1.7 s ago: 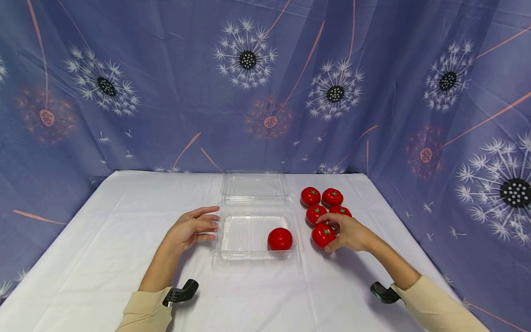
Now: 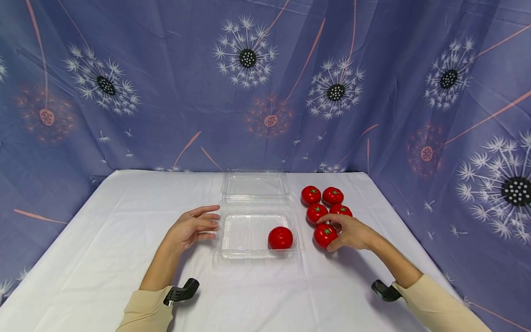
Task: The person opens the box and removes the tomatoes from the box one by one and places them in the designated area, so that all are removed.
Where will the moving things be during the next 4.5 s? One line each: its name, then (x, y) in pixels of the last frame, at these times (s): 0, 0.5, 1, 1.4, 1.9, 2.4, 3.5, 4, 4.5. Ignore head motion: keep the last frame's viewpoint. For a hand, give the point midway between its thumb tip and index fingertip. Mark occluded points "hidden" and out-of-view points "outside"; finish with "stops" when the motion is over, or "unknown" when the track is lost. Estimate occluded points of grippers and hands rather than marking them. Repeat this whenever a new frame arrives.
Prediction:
right hand: (324, 240) (324, 233) (319, 224) (308, 221) (295, 221) (286, 225) (281, 236) stops

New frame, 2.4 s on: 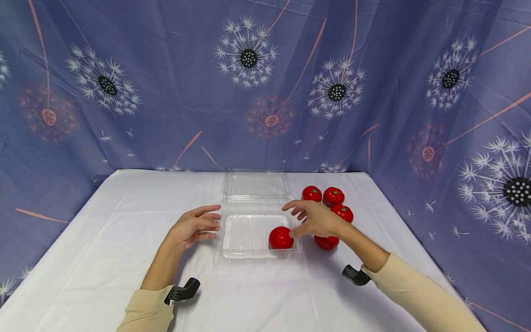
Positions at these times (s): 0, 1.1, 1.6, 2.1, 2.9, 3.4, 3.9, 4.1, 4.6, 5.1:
right hand: (287, 225) (282, 236) (282, 237) (281, 239) (280, 240) (279, 240) (279, 240) (279, 240) (278, 239) (276, 234)

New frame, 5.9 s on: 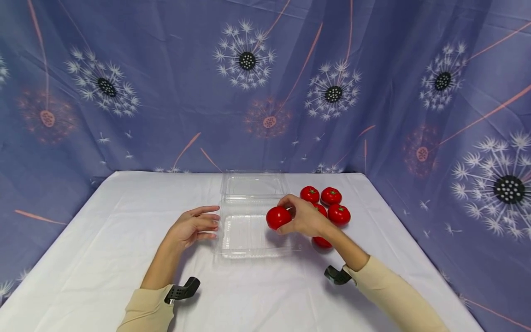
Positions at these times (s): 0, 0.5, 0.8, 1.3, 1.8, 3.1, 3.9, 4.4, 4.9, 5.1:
red tomato: (279, 219) (281, 215) (279, 215) (278, 217) (277, 217) (297, 210) (317, 215) (332, 218) (342, 221) (346, 223)
right hand: (277, 220) (275, 218) (274, 218) (273, 220) (272, 219) (294, 213) (317, 217) (330, 221) (341, 225) (344, 225)

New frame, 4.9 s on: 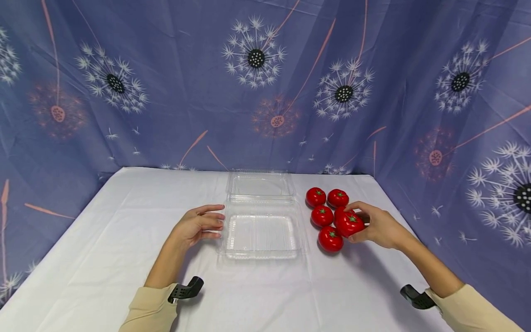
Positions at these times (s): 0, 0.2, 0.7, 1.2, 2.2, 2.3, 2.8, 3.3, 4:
red tomato: (350, 224) (354, 227) (357, 233) (357, 237) stops
right hand: (348, 228) (351, 229) (356, 238) (356, 242) (355, 244) (355, 244) (355, 244) (355, 242) (343, 213)

